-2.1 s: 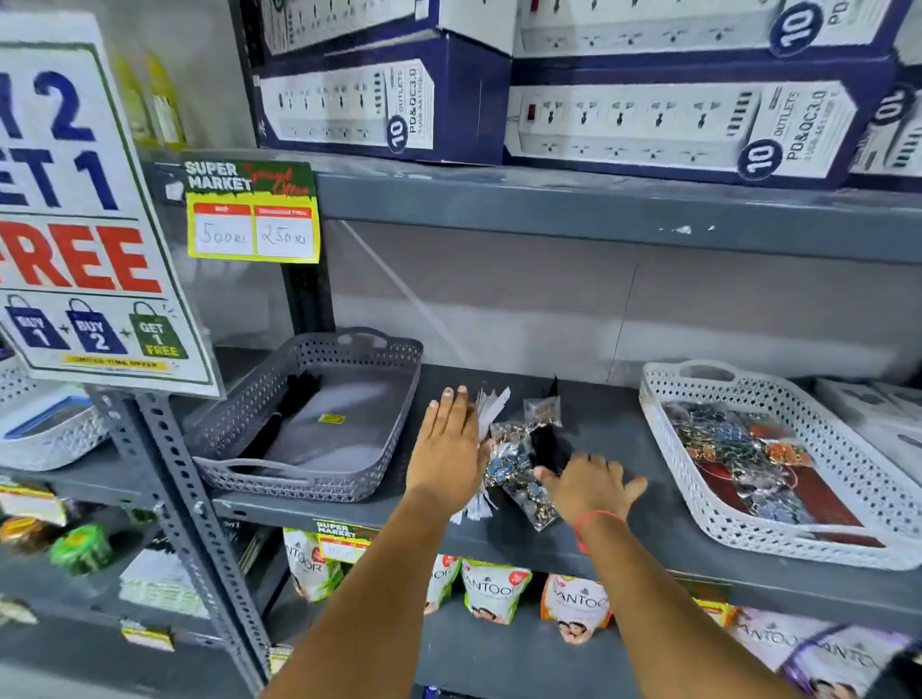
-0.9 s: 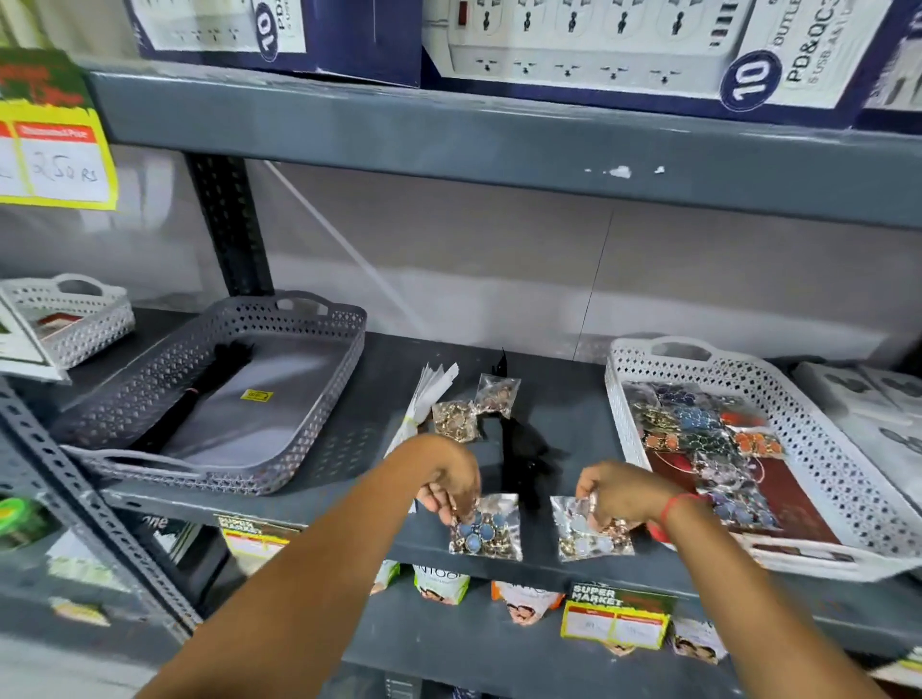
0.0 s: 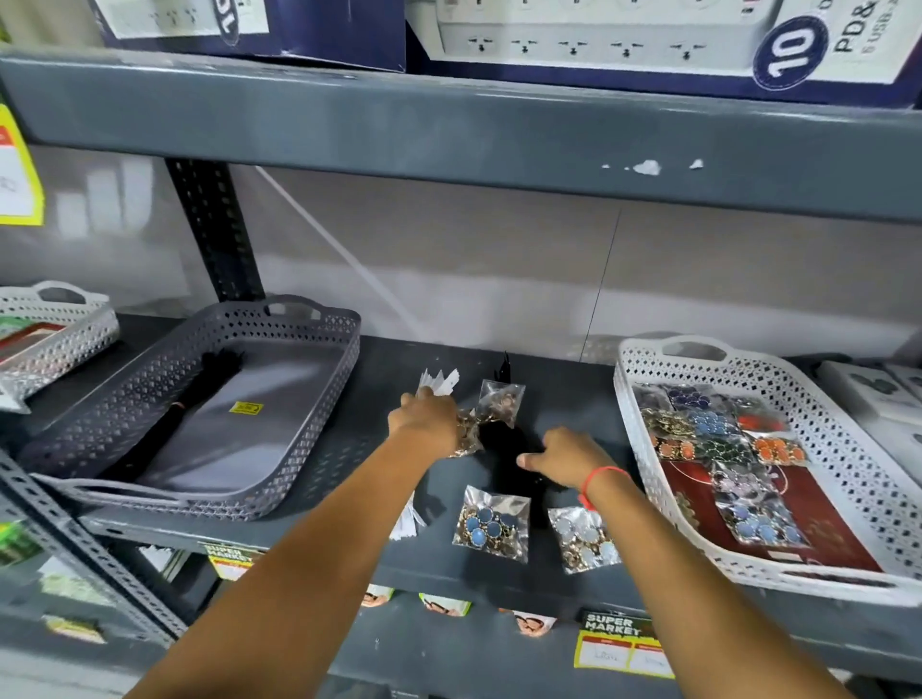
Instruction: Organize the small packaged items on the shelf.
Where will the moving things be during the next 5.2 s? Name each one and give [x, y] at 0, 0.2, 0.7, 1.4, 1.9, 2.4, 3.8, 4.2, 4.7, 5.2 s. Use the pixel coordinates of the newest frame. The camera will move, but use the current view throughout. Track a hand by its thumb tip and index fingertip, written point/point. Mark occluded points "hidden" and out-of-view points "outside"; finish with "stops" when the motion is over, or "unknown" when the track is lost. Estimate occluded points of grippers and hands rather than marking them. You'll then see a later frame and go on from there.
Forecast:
clear packet of pale blue-white ornaments: [583, 539] [583, 539] [583, 539] [583, 539] [583, 539] [583, 539] [578, 536] [566, 531] stops
clear packet of gold ornaments: [465, 434] [461, 433] [453, 432] [441, 400] [489, 433] [500, 447] [504, 467] stops
clear packet of small silver-gold ornaments: [500, 402] [500, 402] [473, 392] [478, 388] [514, 388] [573, 436] [573, 466] stops
bundle of white zip ties: [425, 454] [425, 454] [425, 454] [425, 454] [425, 454] [425, 454] [425, 454] [425, 454] [372, 440] [344, 435]
bundle of black zip ties: [504, 444] [504, 444] [504, 444] [504, 444] [504, 444] [504, 444] [504, 444] [504, 444] [458, 409] [382, 452]
left hand: [434, 436]/[436, 415] [432, 441]/[448, 411] [439, 430]/[447, 399] [439, 406]/[437, 392] [478, 429]/[482, 413] [485, 425]/[487, 427] [478, 547]/[500, 511] [451, 459]/[454, 434] [362, 449]/[363, 426] [332, 424]/[348, 412]
right hand: [518, 461]/[538, 460] [499, 452]/[506, 443] [480, 385]/[513, 375] [489, 402]/[492, 401] [532, 400]/[538, 386] [599, 428]/[584, 421] [581, 541]/[564, 499] [526, 481]/[521, 464] [449, 415]/[450, 410] [389, 445]/[397, 445]

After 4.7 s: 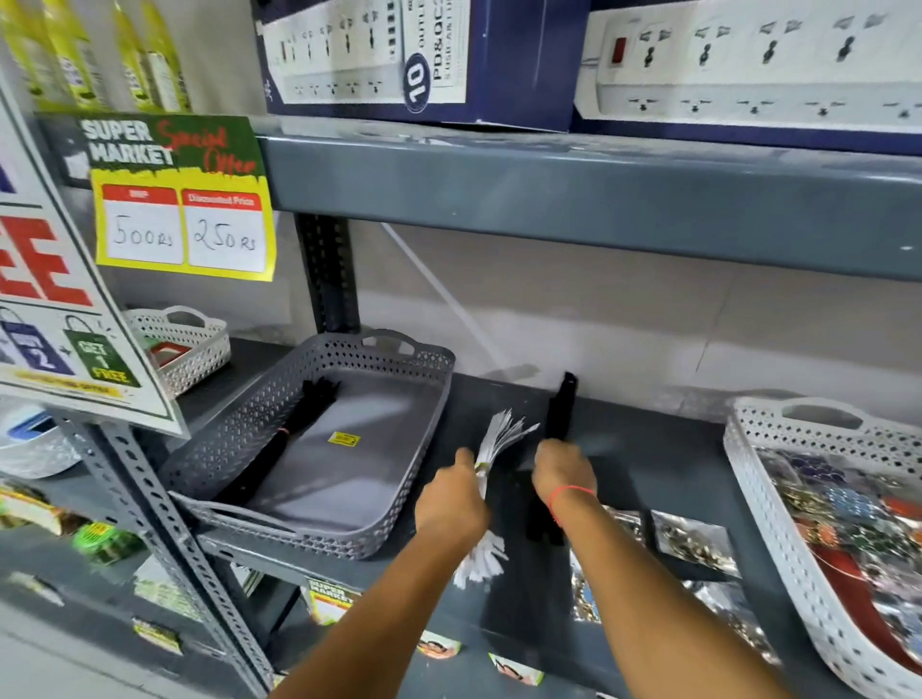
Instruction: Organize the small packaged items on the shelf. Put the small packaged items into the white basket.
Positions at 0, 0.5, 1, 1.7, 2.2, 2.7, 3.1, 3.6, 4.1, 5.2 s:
clear packet of blue ornaments: [585, 594] [585, 594] [618, 600] [759, 547] [868, 570] [844, 573] [844, 573] [844, 573] [844, 573] hidden
clear packet of pale blue-white ornaments: [735, 617] [735, 617] [705, 620] outside outside outside outside outside outside hidden
clear packet of gold ornaments: [624, 526] [624, 526] [624, 526] [624, 526] [624, 526] [624, 526] [616, 533] [622, 523] [860, 530] [914, 634]
clear packet of small silver-gold ornaments: [694, 542] [694, 542] [694, 542] [694, 542] [694, 542] [694, 542] [687, 543] [686, 535] outside outside
bundle of white zip ties: [484, 490] [449, 480] [439, 484] stops
bundle of black zip ties: [553, 458] [478, 499] stops
left hand: [467, 496]/[465, 471] [439, 467]/[450, 455] [608, 592]/[576, 553] [736, 544]/[741, 531] [823, 518]/[793, 476] [793, 497]/[792, 475] [606, 523]/[565, 485] [603, 521]/[597, 505] [787, 518]/[803, 503] [709, 461]/[697, 444]
right hand: [549, 466]/[546, 459] [493, 495]/[497, 493] [703, 607]/[734, 596] [921, 577]/outside outside outside [676, 523]/[676, 522] [675, 545]/[670, 525] outside outside

